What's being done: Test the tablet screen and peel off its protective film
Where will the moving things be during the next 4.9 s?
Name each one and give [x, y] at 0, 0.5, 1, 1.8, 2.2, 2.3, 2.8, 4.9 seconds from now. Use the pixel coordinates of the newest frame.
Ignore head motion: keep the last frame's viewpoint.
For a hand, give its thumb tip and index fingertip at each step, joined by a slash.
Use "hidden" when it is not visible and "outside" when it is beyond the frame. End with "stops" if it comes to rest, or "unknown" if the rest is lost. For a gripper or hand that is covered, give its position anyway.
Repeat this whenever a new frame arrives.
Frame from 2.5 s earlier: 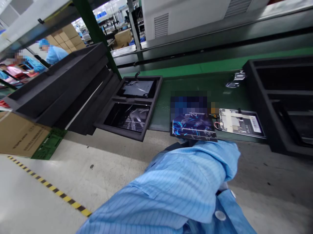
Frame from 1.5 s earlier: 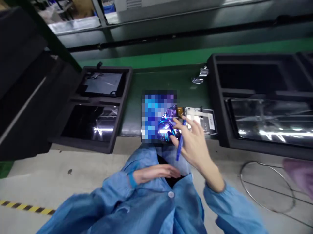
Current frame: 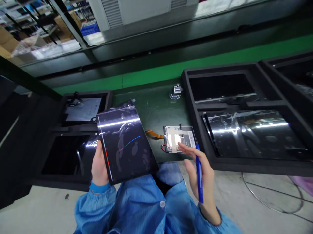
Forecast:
black tablet screen: [126, 143] [157, 163] [162, 172] [159, 165] [163, 164] [162, 163] [159, 165] hidden
blue marker pen: [200, 174] [227, 167] [233, 158] [201, 206] [198, 164] [204, 168] [196, 197] [230, 173]
clear protective film: [126, 143] [157, 163] [162, 172] [159, 165] [163, 164] [162, 163] [159, 165] hidden
left hand: [102, 140]/[116, 134] [131, 146]/[152, 149] [132, 160]/[146, 163] [131, 149]/[150, 152] [135, 152]/[146, 150] [136, 152]/[146, 150] [133, 148]/[146, 147] unknown
right hand: [183, 158]/[182, 147] [199, 148]/[209, 125] [201, 139]/[213, 115] [175, 191]/[167, 186] [178, 157]/[175, 142] [182, 157]/[180, 142] [174, 188]/[170, 173] [197, 156]/[197, 141]

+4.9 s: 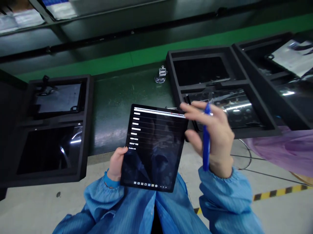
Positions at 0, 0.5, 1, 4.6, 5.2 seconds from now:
black tablet screen: hidden [154, 146] [151, 146] [153, 151] [162, 155]
blue marker pen: [206, 137] [191, 158] [180, 160] [193, 122] [189, 106]
clear protective film: hidden [154, 146] [151, 146] [115, 127] [112, 116]
right hand: [181, 128]/[180, 115] [169, 153]/[163, 138] [161, 155]/[158, 144] [164, 137]/[174, 89] [175, 103]/[173, 81]

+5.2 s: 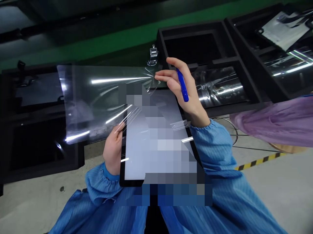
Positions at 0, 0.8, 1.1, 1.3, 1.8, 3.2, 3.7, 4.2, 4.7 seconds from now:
black tablet screen: [157, 135] [154, 133] [153, 133] [152, 134] [152, 133] [153, 132] [149, 132] [142, 128] [134, 124]
blue marker pen: [182, 83] [181, 84] [174, 92] [176, 90] [176, 88] [182, 90] [205, 81] [205, 79] [141, 133]
clear protective film: [104, 101] [105, 97] [106, 108] [100, 98] [103, 109] [112, 99] [136, 88] [135, 108] [134, 124]
right hand: [167, 80]/[165, 58] [165, 81]/[167, 65] [159, 118]/[155, 71] [159, 116]/[154, 70] [161, 112]/[158, 64] [165, 95]/[163, 65] [195, 68]/[179, 60] [188, 70]/[187, 47] [132, 128]/[126, 122]

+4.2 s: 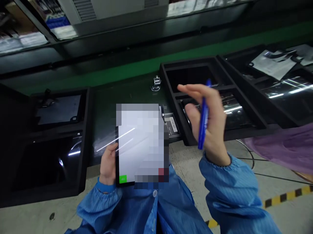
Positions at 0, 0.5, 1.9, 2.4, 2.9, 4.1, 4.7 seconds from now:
black tablet screen: [146, 151] [138, 146] [121, 145] [108, 152] [118, 161] [121, 140] [120, 138]
blue marker pen: [204, 115] [145, 157] [175, 122] [175, 154] [146, 131] [146, 124] [146, 128]
clear protective film: [140, 131] [138, 146] [121, 144] [108, 152] hidden hidden hidden
orange flex cable: hidden hidden hidden [144, 124] [127, 116] [128, 127] [131, 131]
right hand: [188, 105]/[186, 90] [136, 150]/[130, 144] [170, 115]/[167, 119] [151, 157]/[142, 150] [139, 127]/[132, 128] [132, 124]/[140, 120] [133, 130]/[140, 125]

